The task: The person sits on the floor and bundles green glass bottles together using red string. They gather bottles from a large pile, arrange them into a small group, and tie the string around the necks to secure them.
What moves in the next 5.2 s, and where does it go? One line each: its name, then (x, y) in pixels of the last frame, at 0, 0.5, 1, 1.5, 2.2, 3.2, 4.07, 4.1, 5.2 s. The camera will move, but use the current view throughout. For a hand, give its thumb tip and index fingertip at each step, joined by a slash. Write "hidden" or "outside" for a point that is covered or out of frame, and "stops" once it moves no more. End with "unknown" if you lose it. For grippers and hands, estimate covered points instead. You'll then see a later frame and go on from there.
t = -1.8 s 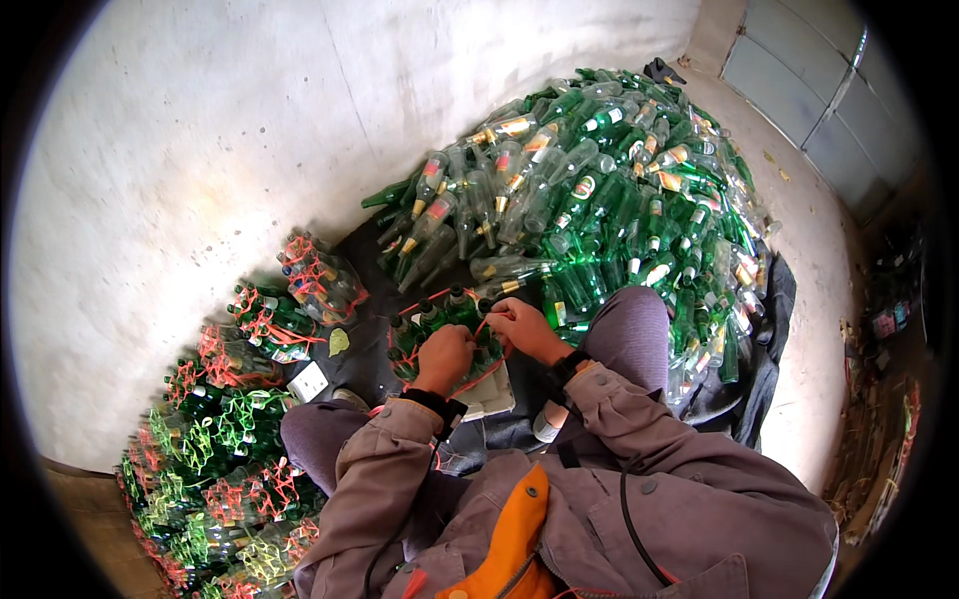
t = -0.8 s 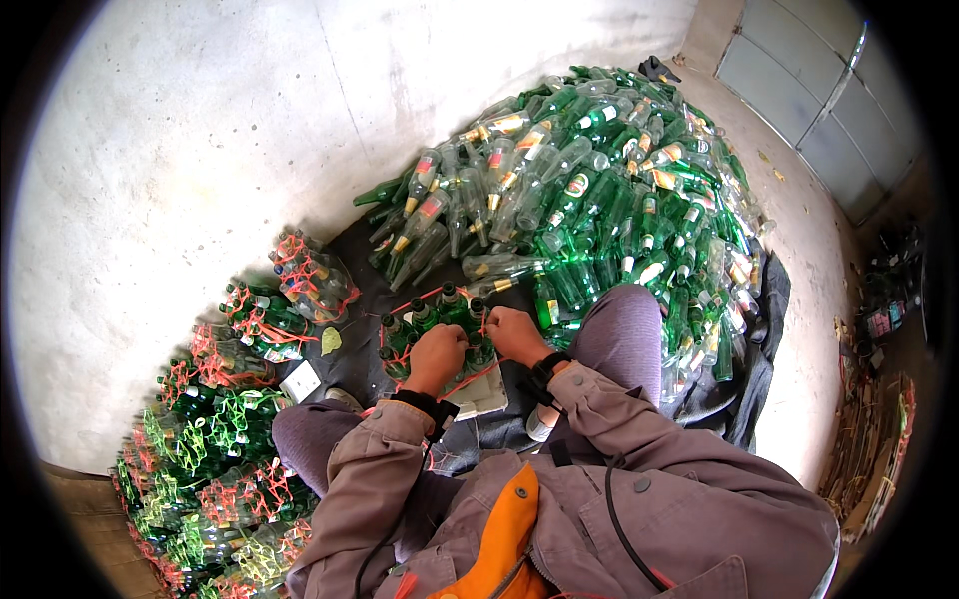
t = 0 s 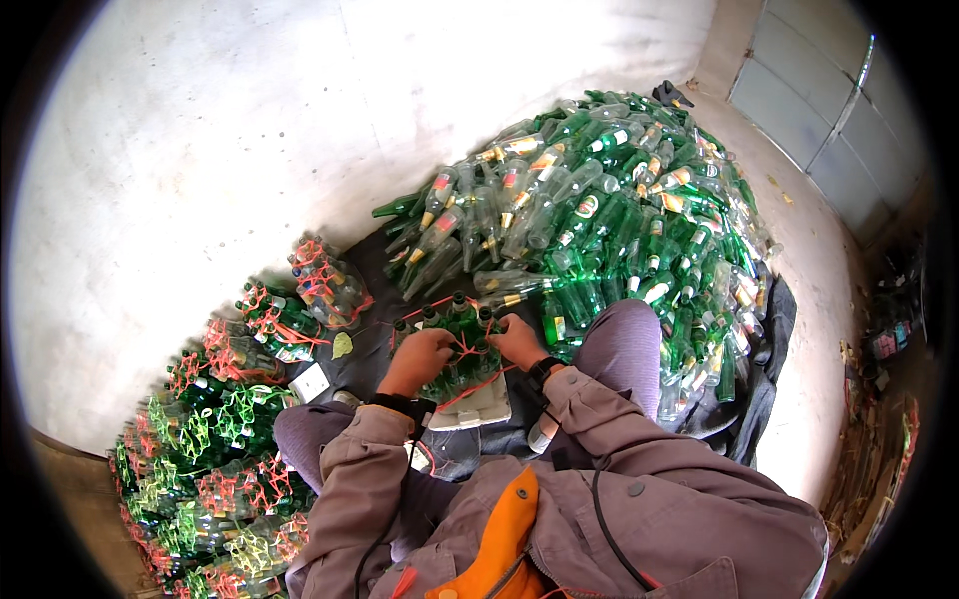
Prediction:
red string: (470, 349) (463, 351) (463, 349) (456, 366) (454, 353) (469, 356) (496, 378) (495, 377) (469, 375)
left hand: (451, 353)/(449, 345) (399, 373)/(386, 355) (431, 373)/(399, 357) (412, 341)/(402, 320) (472, 382)/(470, 383) (479, 381)/(476, 382) (487, 373)/(483, 374) (487, 373)/(483, 373) (443, 356)/(443, 355)
right hand: (491, 338)/(499, 325) (486, 336)/(488, 310) (488, 337)/(484, 313) (489, 381)/(490, 359) (482, 383)/(486, 364) (488, 378)/(488, 365) (490, 379)/(491, 366) (490, 378)/(492, 366) (487, 388)/(483, 394)

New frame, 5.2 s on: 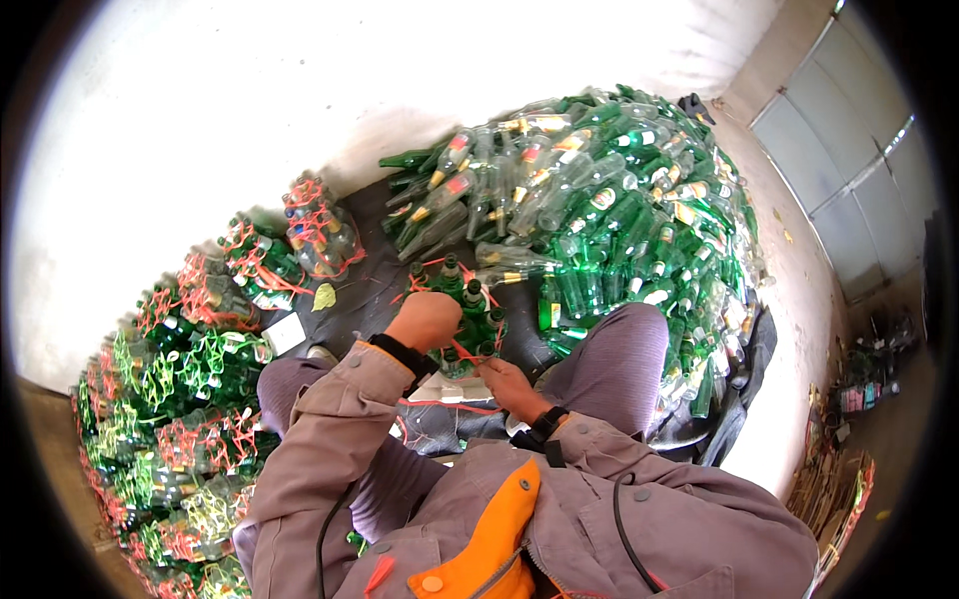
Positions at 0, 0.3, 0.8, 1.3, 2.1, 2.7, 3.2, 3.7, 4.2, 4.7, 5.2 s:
left hand: (441, 328)/(441, 327) (442, 321)/(440, 320) (451, 308)/(449, 307) (461, 305)/(458, 305) (462, 307)/(462, 307) (452, 310)/(458, 309) (453, 307)/(456, 305) (440, 312)/(442, 308) (452, 364)/(458, 347) (462, 359)/(436, 319) (461, 353)/(415, 329)
right hand: (481, 368)/(475, 373) (482, 367)/(472, 375) (475, 369)/(469, 380) (468, 373)/(464, 376) (467, 372)/(464, 370) (470, 374)/(468, 373) (468, 374)/(467, 372) (479, 373)/(477, 372) (485, 358)/(480, 365) (490, 345)/(493, 365) (485, 354)/(494, 372)

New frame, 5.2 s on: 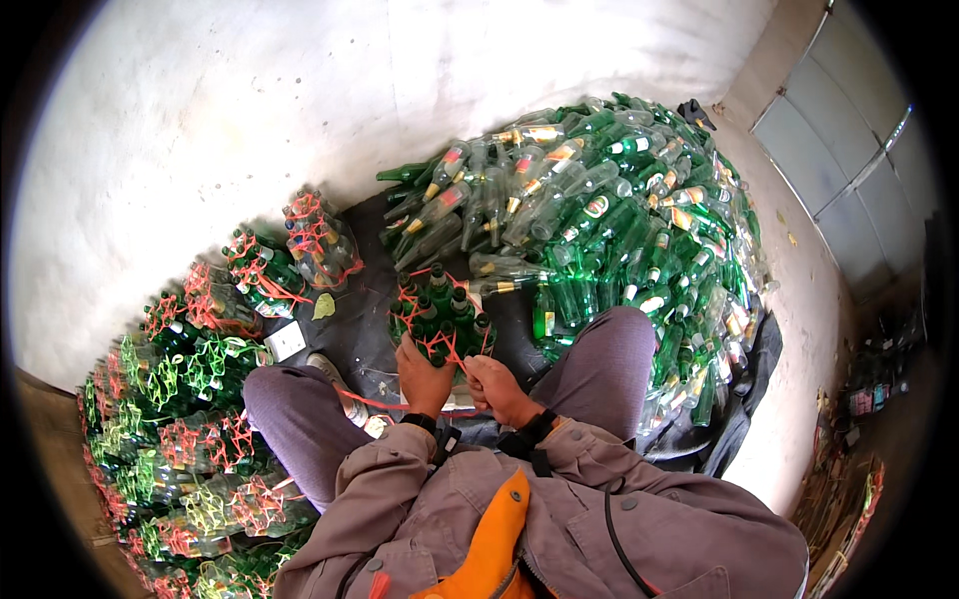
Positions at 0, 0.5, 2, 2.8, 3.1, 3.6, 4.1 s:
red string: (454, 356) (452, 360) (464, 350) (471, 356) (473, 357) stops
left hand: (450, 358)/(405, 334) (445, 351)/(407, 319) (453, 363)/(449, 362) (454, 362)/(452, 360) (454, 362)/(452, 360) (479, 369)/(467, 363) (479, 366)/(469, 362)
right hand: (470, 358)/(478, 376) (468, 366)/(477, 382) (491, 331)/(483, 341) (488, 351)/(489, 354) (490, 358)/(492, 359) (483, 357)/(485, 360) (478, 358)/(482, 364)

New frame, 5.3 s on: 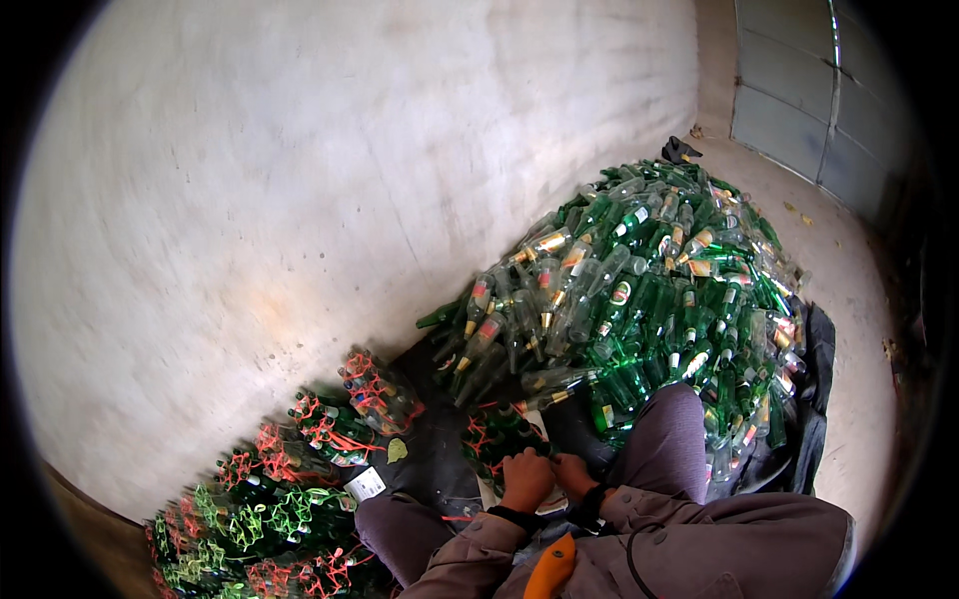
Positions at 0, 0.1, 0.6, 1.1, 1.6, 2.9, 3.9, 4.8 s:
red string: (548, 461) (548, 461) (552, 460) (552, 463) (530, 467) (522, 463) (525, 462) (534, 463)
left hand: (546, 469)/(541, 471) (545, 468)/(539, 471) (545, 472)/(538, 469) (536, 473)/(527, 472) (511, 471)/(503, 464) (499, 444)/(497, 445) (500, 455)/(500, 451) (532, 467)/(522, 463)
right hand: (543, 462)/(548, 467) (542, 462)/(547, 466) (556, 462)/(565, 458) (568, 458)/(576, 457) (543, 470)/(543, 467) (541, 469)/(542, 469) (546, 467)/(545, 466) (534, 454)/(535, 460)

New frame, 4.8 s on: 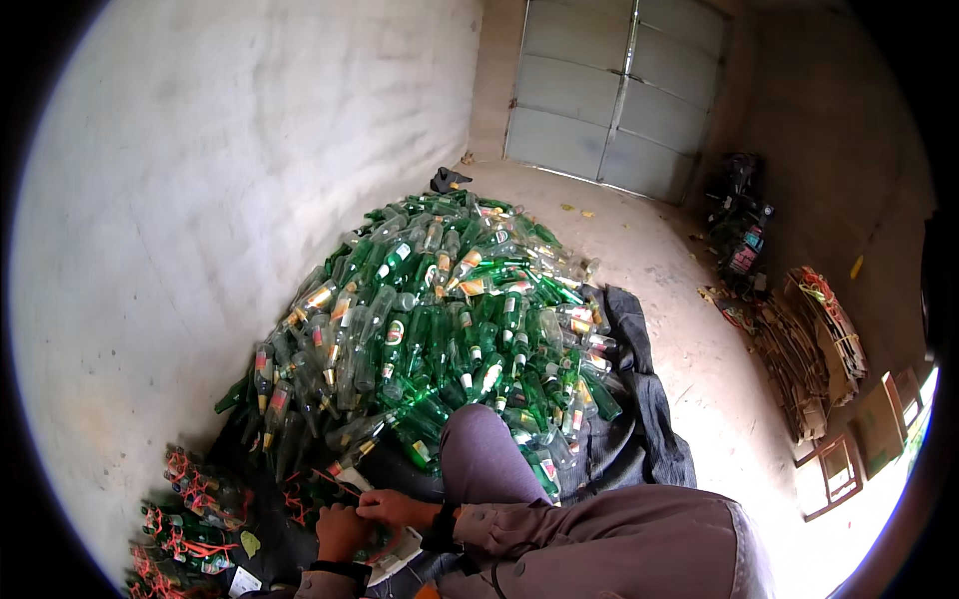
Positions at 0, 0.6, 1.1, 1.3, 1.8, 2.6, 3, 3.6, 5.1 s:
left hand: (367, 523)/(356, 522) (379, 520)/(364, 517) (368, 531)/(363, 522) (366, 537)/(361, 531) (359, 546)/(356, 542) stops
right hand: (357, 511)/(362, 516) (372, 523)/(366, 511) (364, 507)/(379, 512) (366, 513)/(379, 518) (347, 518)/(362, 527) (351, 496)/(358, 507) (356, 494)/(359, 502) (373, 507)/(378, 505) (367, 521)/(373, 521)

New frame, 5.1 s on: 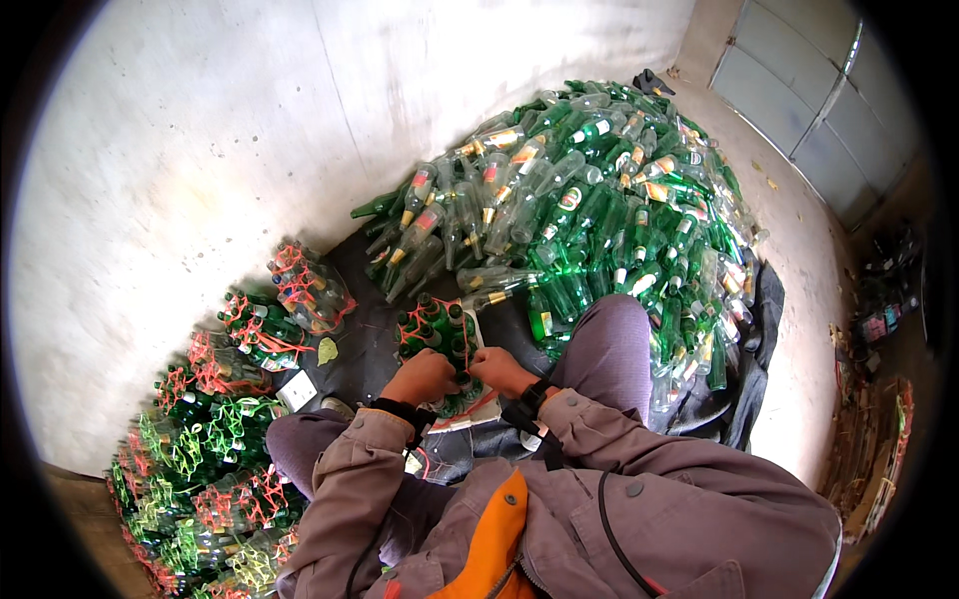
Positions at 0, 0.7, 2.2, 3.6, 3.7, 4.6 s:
left hand: (453, 388)/(448, 381) (414, 338)/(405, 331) (451, 381)/(443, 383) (456, 378)/(448, 379) (455, 379)/(445, 381) (437, 386)/(418, 378)
right hand: (469, 369)/(474, 371) (470, 372)/(461, 373) (449, 380)/(448, 380) (455, 371)/(454, 374) (453, 370)/(455, 374) (449, 376)/(450, 386)

